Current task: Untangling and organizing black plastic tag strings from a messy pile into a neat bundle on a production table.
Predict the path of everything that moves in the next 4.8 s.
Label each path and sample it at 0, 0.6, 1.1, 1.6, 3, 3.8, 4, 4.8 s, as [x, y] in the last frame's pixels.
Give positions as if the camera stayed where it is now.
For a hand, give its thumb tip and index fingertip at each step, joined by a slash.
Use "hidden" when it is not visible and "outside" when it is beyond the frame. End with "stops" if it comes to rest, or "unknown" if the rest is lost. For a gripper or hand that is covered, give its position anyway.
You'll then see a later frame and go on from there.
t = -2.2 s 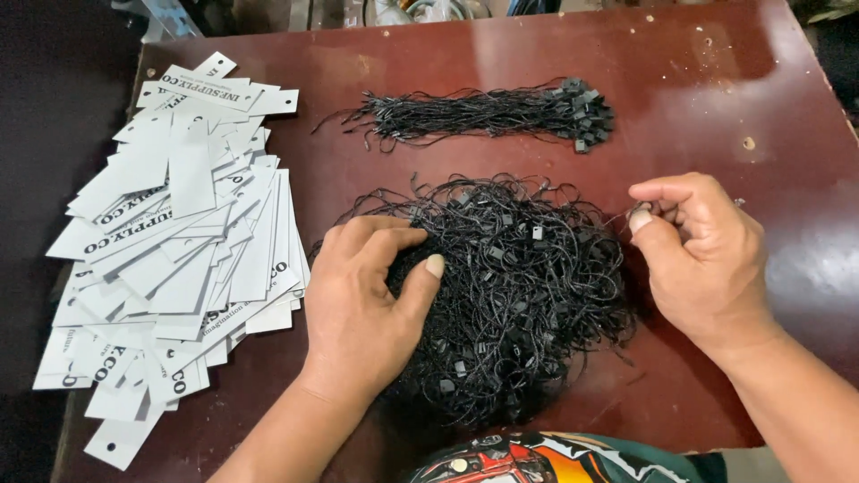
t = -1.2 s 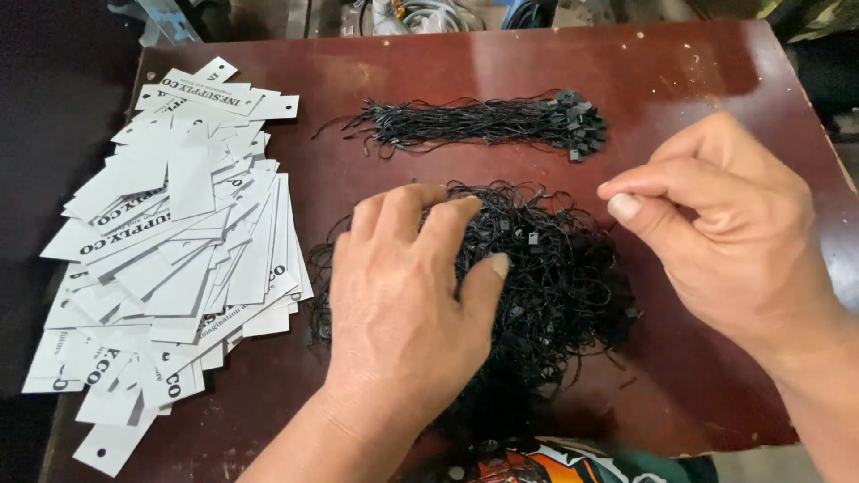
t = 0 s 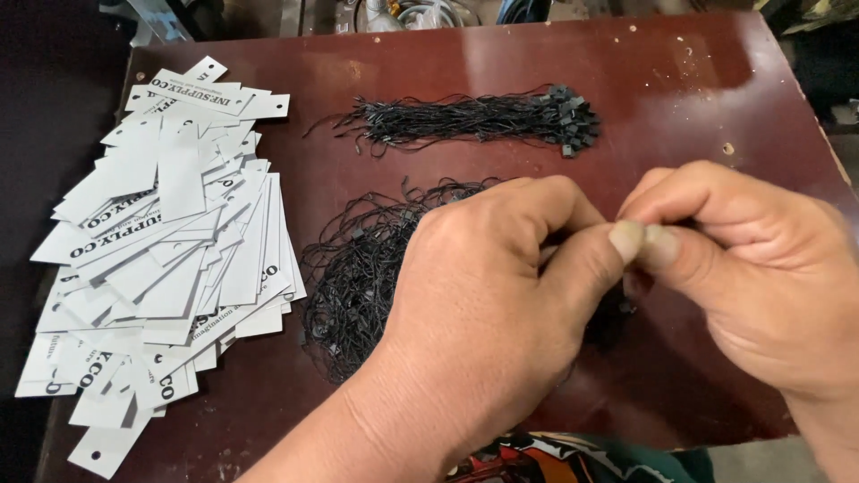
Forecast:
black tag string: [636, 247] [596, 137] [504, 112] [494, 101] [479, 105] hidden hidden hidden
black tag string: hidden hidden hidden hidden hidden [575, 232] [585, 226] [594, 212]
left hand: [635, 245]/[600, 282] [444, 203]/[465, 222] [381, 124]/[385, 131] [385, 92]/[378, 114] [375, 113]/[381, 112] [484, 216]/[481, 199] [477, 222]/[474, 208] [552, 247]/[527, 171]
right hand: [639, 237]/[628, 241] [755, 79]/[742, 66] [617, 85]/[621, 74] [602, 94]/[594, 90] [587, 100]/[577, 99] [598, 231]/[585, 225] [611, 211]/[605, 224] [611, 239]/[632, 213]

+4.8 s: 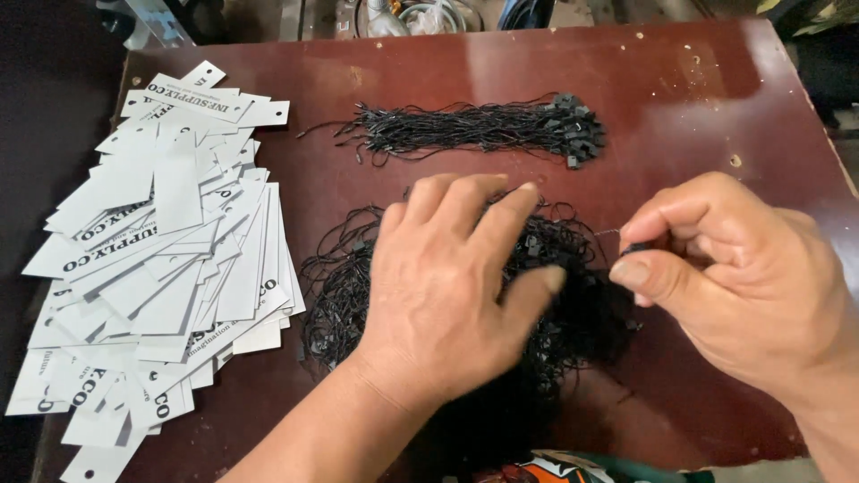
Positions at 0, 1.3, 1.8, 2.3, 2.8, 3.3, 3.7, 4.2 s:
black tag string: [601, 233] [669, 206] [665, 177] [623, 114] [525, 152] [543, 123] [553, 185] [501, 137]
left hand: [559, 274]/[534, 194] [494, 262]/[507, 248] [534, 261]/[557, 268] [454, 216]/[458, 245] [381, 188]/[391, 191] [426, 147]/[418, 177] [499, 120]/[472, 153] [383, 61]/[375, 109]

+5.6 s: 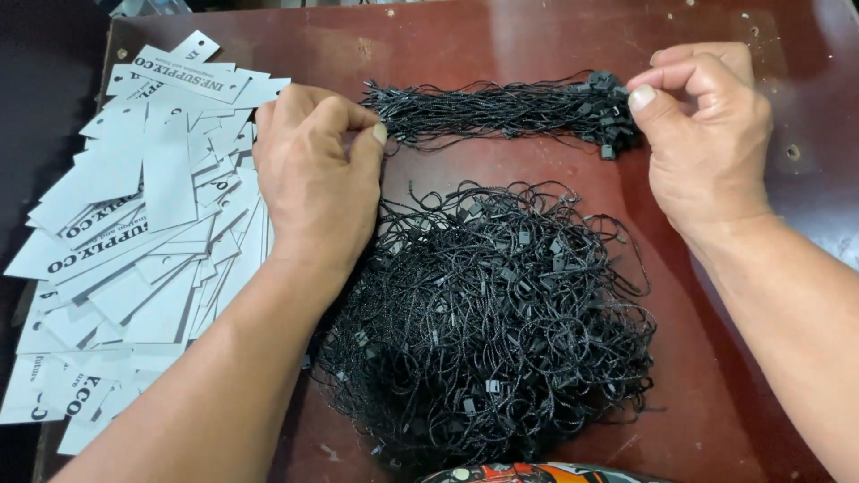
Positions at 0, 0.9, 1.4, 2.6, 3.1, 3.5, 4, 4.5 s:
black tag string: hidden hidden hidden [602, 282] [619, 268] [608, 262] [577, 305] [569, 309]
left hand: [376, 129]/[372, 135] [375, 119]/[376, 126] [379, 125]/[378, 128] [517, 292]/[515, 262] [480, 265]/[479, 266] [496, 265]/[492, 261] [571, 321]/[573, 290] [574, 334]/[565, 311]
right hand: [634, 92]/[636, 89] [621, 91]/[616, 84] [622, 92]/[613, 88] [627, 297]/[613, 276] [649, 277]/[652, 268] [644, 275]/[646, 264] [574, 296]/[574, 295] [561, 302]/[574, 325]

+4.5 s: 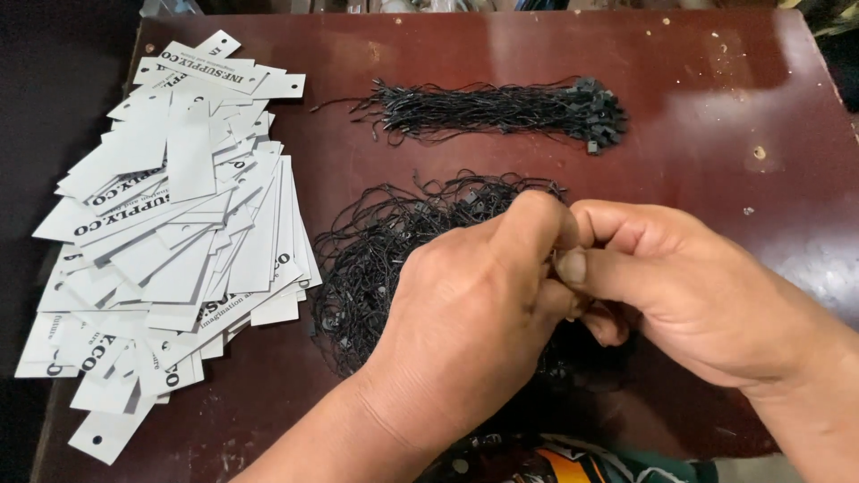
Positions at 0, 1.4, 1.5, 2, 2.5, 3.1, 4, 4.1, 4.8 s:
black tag string: [558, 266] [641, 140] [604, 141] [626, 296] [574, 257] [532, 198] [554, 207] [529, 196] [527, 77]
left hand: [563, 285]/[554, 262] [466, 232]/[468, 245] [428, 205]/[434, 217] [589, 307]/[558, 182] [540, 289]/[534, 310] [389, 214]/[393, 250] [479, 174]/[447, 207] [413, 153]/[393, 190] [398, 91]/[390, 115]
right hand: [552, 263]/[563, 286] [834, 53]/[850, 45] [766, 94]/[766, 77] [679, 269]/[649, 265] [612, 223]/[598, 230] [677, 167]/[674, 161] [628, 212]/[593, 213] [658, 217]/[624, 216] [650, 57]/[632, 53]

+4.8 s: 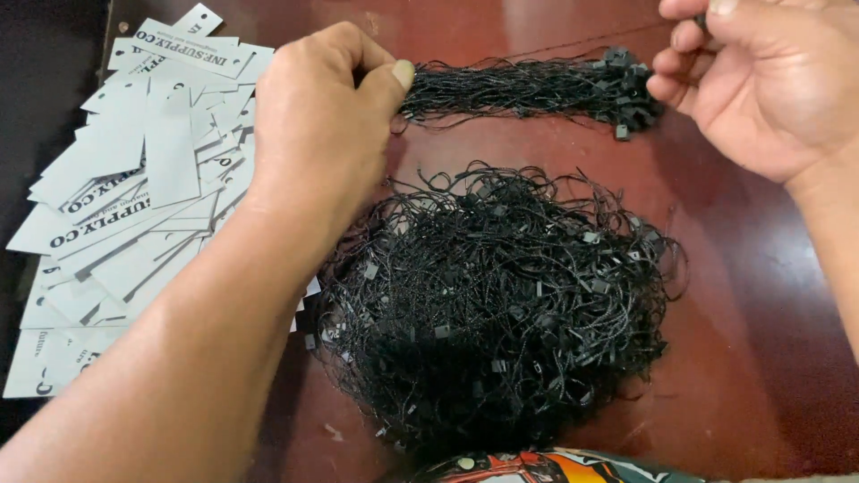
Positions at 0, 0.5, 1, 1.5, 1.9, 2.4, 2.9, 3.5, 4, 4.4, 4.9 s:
black tag string: [550, 48] [531, 67] [517, 82] [515, 85] [518, 84] hidden hidden hidden hidden hidden hidden
black tag string: hidden hidden hidden hidden hidden hidden [572, 280] [610, 263] [669, 245] [634, 262] [628, 267]
left hand: [400, 69]/[392, 99] [409, 85]/[386, 102] [401, 93]/[388, 104] [401, 100]/[388, 110] [399, 96]/[394, 107] [394, 127]/[413, 112] [499, 247]/[504, 232] [503, 251]/[504, 236] [631, 314]/[641, 225] [611, 287]/[612, 300] [594, 298]/[571, 317]
right hand: [698, 20]/[676, 15] [660, 46]/[655, 36] [637, 68]/[632, 56] [637, 71]/[631, 59] [648, 72]/[634, 57] [711, 159]/[699, 140] [584, 286]/[577, 273] [644, 262]/[644, 255] [708, 232]/[706, 235] [673, 235]/[651, 229] [690, 236]/[682, 212]

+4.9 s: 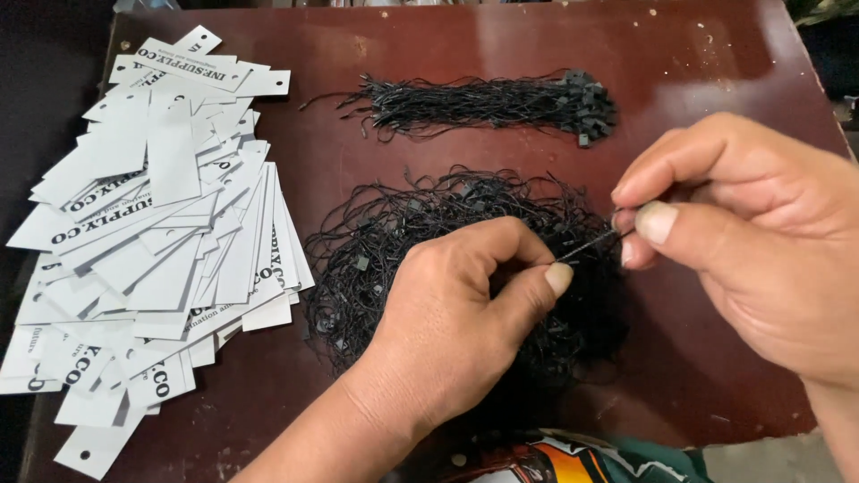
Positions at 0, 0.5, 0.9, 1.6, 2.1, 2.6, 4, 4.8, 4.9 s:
black tag string: [591, 244] [563, 229] [539, 228] [612, 268] [612, 241] [541, 174] [493, 88] stops
left hand: [563, 272]/[545, 290] [487, 225]/[486, 253] [465, 186]/[473, 203] [601, 265]/[601, 252] [600, 296]/[595, 277] [413, 216]/[426, 240] [374, 88]/[376, 94] [380, 101]/[383, 98] [381, 100]/[385, 101]
right hand: [640, 217]/[632, 197] [642, 220]/[631, 204] [616, 265]/[602, 262] [554, 305]/[524, 179] [687, 159]/[657, 161] [678, 142]/[655, 126] [613, 76]/[615, 73] [603, 81]/[600, 78] [602, 83]/[598, 78]

